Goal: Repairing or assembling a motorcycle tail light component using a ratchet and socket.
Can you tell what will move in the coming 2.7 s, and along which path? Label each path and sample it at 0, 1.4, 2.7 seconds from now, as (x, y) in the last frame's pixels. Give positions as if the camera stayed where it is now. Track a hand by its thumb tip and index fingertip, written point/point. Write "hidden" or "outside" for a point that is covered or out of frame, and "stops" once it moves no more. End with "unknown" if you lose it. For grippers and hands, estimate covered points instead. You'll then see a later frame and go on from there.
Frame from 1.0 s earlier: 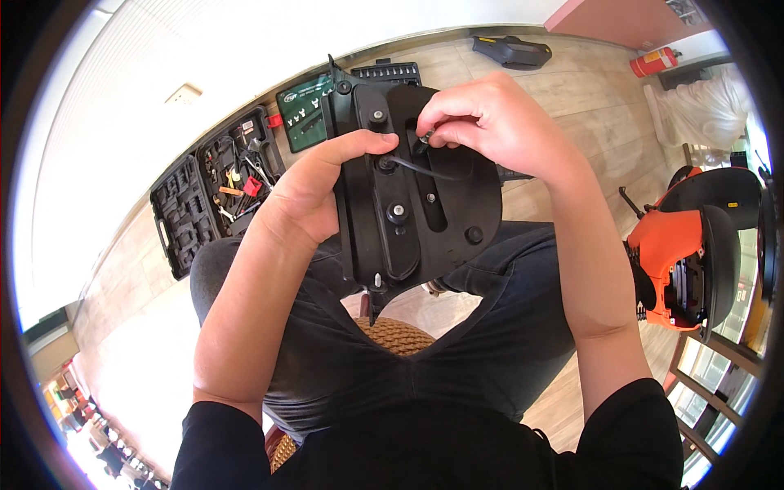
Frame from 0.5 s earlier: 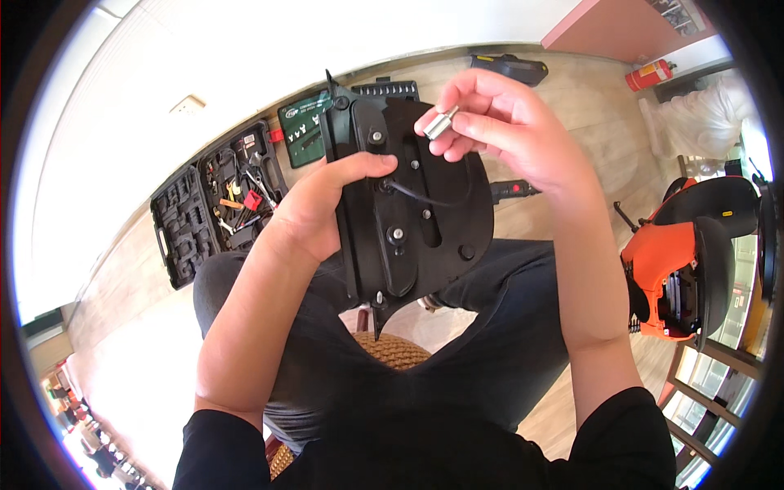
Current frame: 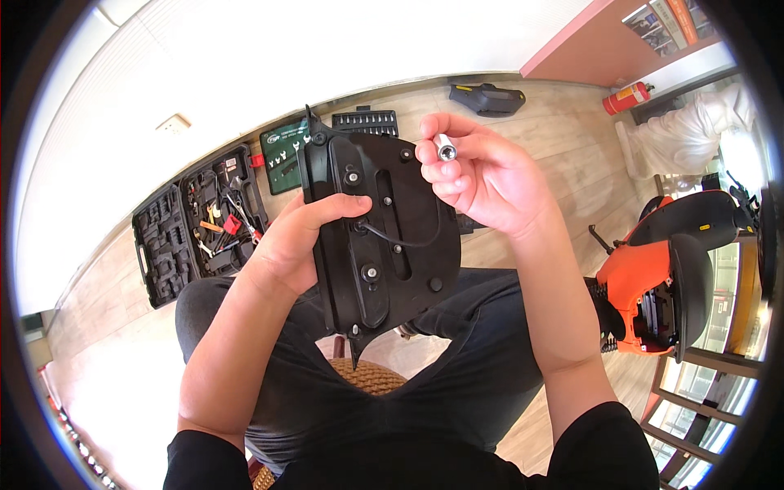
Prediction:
black plastic tail light assembly: (379, 235) (375, 229) (246, 204)
small chrome socket: (445, 148) (425, 167) (421, 170)
left hand: (363, 198)/(375, 185) (357, 194)/(365, 181) (221, 195)/(229, 189)
right hand: (454, 138)/(428, 131) (428, 171)/(420, 153) (416, 162)/(416, 163)

